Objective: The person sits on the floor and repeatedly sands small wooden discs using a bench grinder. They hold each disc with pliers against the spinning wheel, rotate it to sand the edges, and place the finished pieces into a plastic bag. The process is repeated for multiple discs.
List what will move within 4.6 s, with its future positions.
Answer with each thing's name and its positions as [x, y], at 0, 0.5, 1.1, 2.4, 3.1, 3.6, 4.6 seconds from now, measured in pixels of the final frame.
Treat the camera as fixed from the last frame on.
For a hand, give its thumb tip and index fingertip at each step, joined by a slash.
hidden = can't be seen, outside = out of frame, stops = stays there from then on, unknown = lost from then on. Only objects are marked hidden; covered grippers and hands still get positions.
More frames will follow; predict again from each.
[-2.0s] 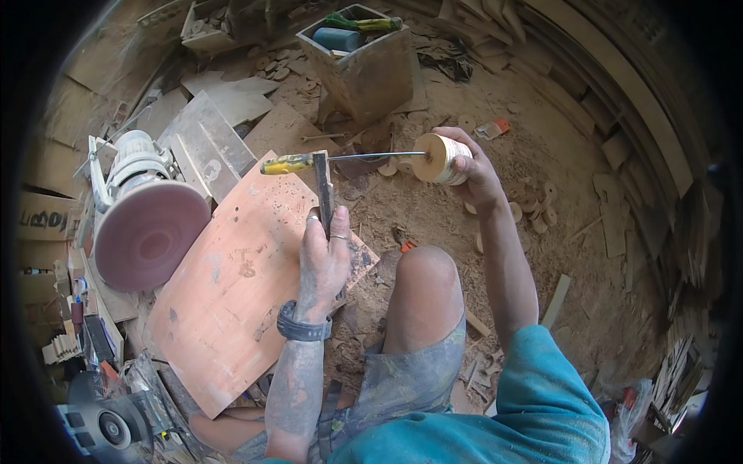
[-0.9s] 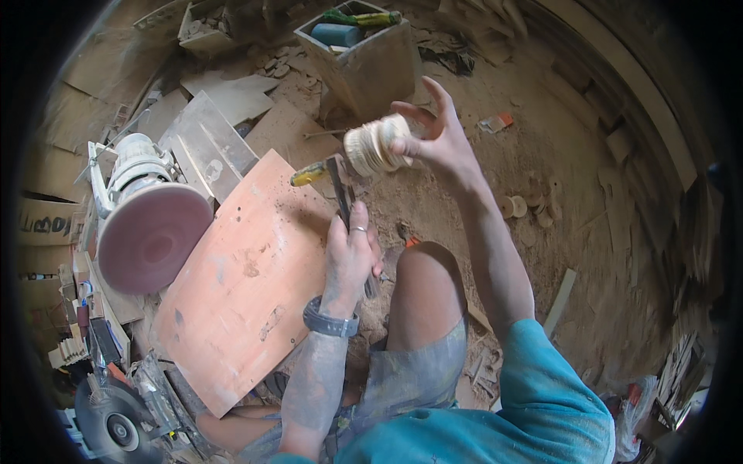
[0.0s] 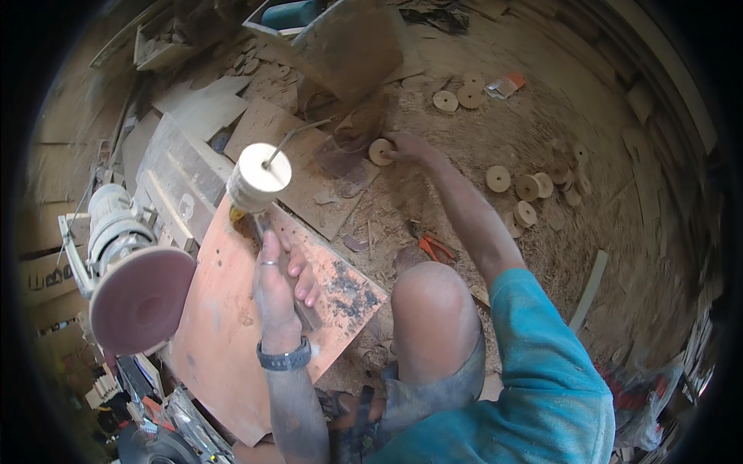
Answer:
yellow-handled screwdriver with metal holding bar: [258, 220] [255, 226] [255, 228] [308, 198] [260, 271] [214, 349] [210, 371]
stack of wooden discs: [259, 177] [252, 183] [252, 187] [328, 151] [246, 224] [188, 318] [191, 347]
stack of wooden discs: [381, 152] [425, 122] [440, 91] [422, 150] [262, 217] [180, 313] [195, 308]
flat wooden stick: [479, 296] [479, 296] [479, 296] hidden [510, 232] [213, 310] [262, 331]
left hand: [262, 233]/[284, 249] [257, 238]/[279, 251] [258, 243]/[280, 257] [344, 220]/[344, 245] [284, 279]/[302, 305] [232, 352]/[255, 364] [233, 363]/[252, 375]
right hand: [383, 158]/[379, 140] [418, 133]/[425, 120] [441, 94]/[451, 84] [384, 168]/[438, 99] [511, 241]/[517, 230] [201, 370]/[184, 299] [215, 332]/[227, 336]

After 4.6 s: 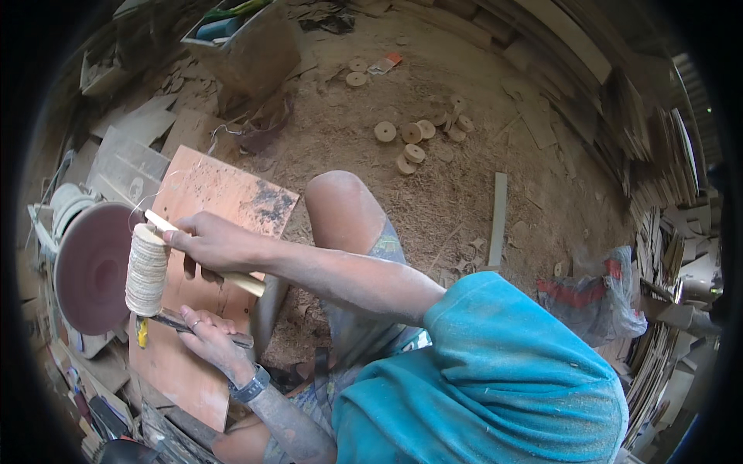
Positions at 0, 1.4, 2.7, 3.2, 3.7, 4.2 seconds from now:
yellow-handled screwdriver with metal holding bar: [163, 319] [151, 274] stops
stack of wooden discs: [144, 293] [134, 253] stops
stack of wooden discs: [149, 249] [132, 219] stops
flat wooden stick: [204, 252] [126, 218] stops
left hand: [182, 306]/[201, 320] [163, 261]/[173, 270] stops
right hand: [168, 233]/[176, 254] [153, 210]/[154, 201] stops

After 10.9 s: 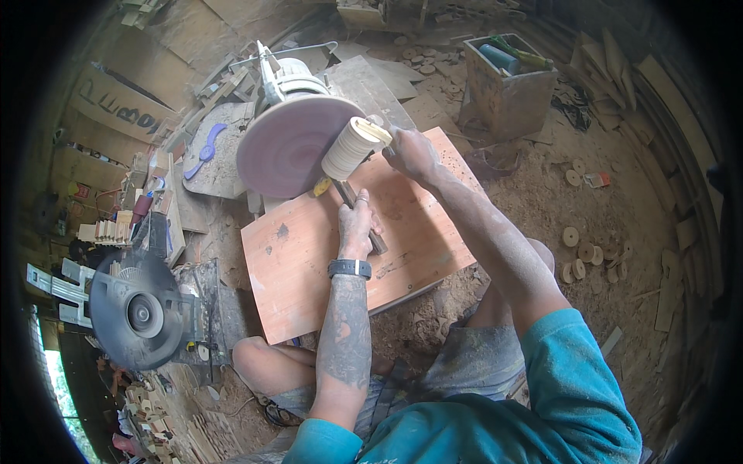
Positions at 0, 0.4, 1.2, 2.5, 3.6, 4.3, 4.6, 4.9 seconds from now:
yellow-handled screwdriver with metal holding bar: [342, 188] [343, 187] [342, 187] [342, 188] [261, 280] [214, 317] [275, 263] [317, 224]
stack of wooden discs: [341, 161] [342, 161] [342, 161] [341, 162] [271, 253] [211, 288] [282, 234] [324, 196]
stack of wooden discs: [361, 136] [360, 136] [360, 136] [360, 136] [304, 228] [236, 251] [320, 204] [359, 173]
flat wooden stick: [384, 137] [385, 137] [384, 138] [384, 137] [341, 227] [312, 232] [364, 210] [389, 181]
left hand: [363, 189]/[364, 203] [363, 188]/[364, 203] [363, 188]/[364, 202] [365, 189]/[364, 202] [294, 297]/[294, 302] [245, 326]/[247, 326] [310, 277]/[312, 282] [344, 236]/[345, 248]
right hand: [386, 148]/[391, 144] [388, 148]/[392, 143] [388, 147]/[392, 144] [389, 147]/[392, 143] [320, 240]/[328, 246] [305, 260]/[317, 260] [347, 235]/[363, 244] [378, 205]/[387, 201]

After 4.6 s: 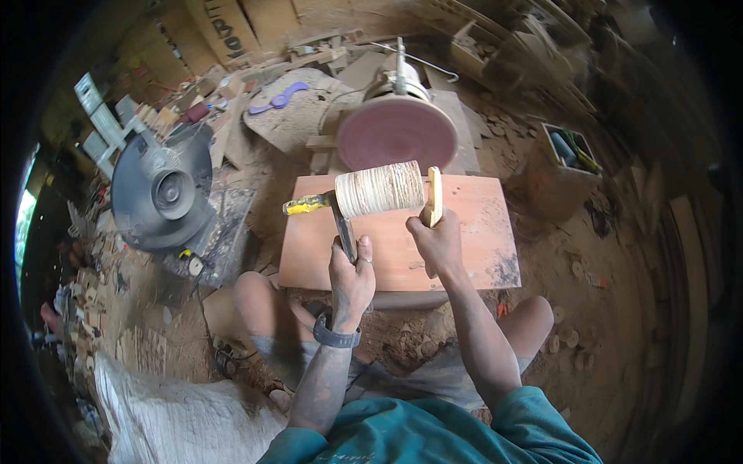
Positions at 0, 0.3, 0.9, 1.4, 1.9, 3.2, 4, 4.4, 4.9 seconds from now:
yellow-handled screwdriver with metal holding bar: [338, 212] [378, 203] [403, 188] [405, 188] [407, 188] [407, 187] [406, 186] [407, 186] [362, 199]
stack of wooden discs: [358, 193] [396, 185] [412, 167] [415, 167] [417, 167] [416, 166] [414, 165] [415, 165] [378, 181]
stack of wooden discs: [402, 186] [432, 181] [439, 159] [441, 159] [443, 158] [442, 158] [440, 156] [441, 156] [412, 177]
flat wooden stick: [435, 206] [452, 198] [457, 171] [460, 170] [461, 169] [461, 169] [458, 167] [459, 167] [433, 192]
left hand: [365, 238]/[357, 245] [397, 222]/[390, 234] [420, 196]/[416, 211] [422, 196]/[419, 210] [424, 195]/[422, 209] [426, 196]/[421, 207] [425, 195]/[420, 207] [425, 196]/[421, 207] [383, 216]/[377, 227]
right hand: [411, 219]/[423, 231] [436, 212]/[443, 213] [452, 179]/[459, 179] [455, 179]/[462, 178] [457, 178]/[462, 177] [457, 179]/[461, 177] [455, 178]/[459, 176] [456, 177]/[459, 176] [420, 202]/[423, 202]

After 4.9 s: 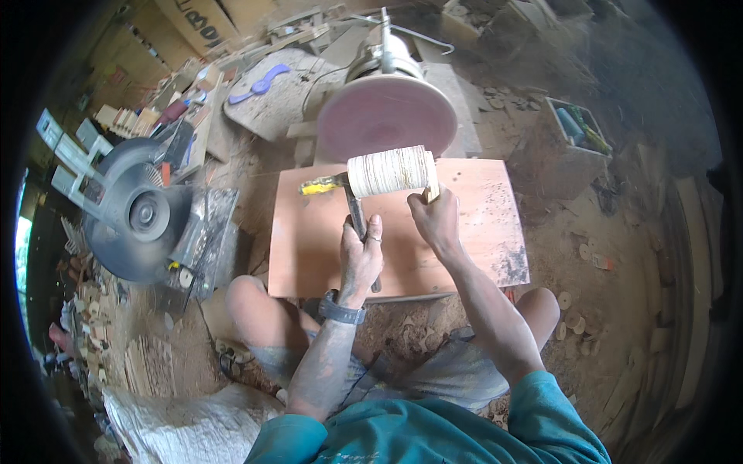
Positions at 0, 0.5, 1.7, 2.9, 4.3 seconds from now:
yellow-handled screwdriver with metal holding bar: [352, 197] [262, 243] hidden hidden [342, 255]
stack of wooden discs: [368, 175] [277, 214] hidden hidden hidden
stack of wooden discs: [407, 168] [319, 197] hidden hidden hidden
flat wooden stick: [432, 183] [402, 209] [383, 216] [413, 208] [514, 364]
left hand: [377, 216]/[371, 227] [292, 263]/[292, 267] unknown
right hand: [418, 196]/[421, 195] [375, 220]/[386, 231] [376, 224]/[384, 231] [419, 220]/[413, 213] [572, 323]/[585, 325]

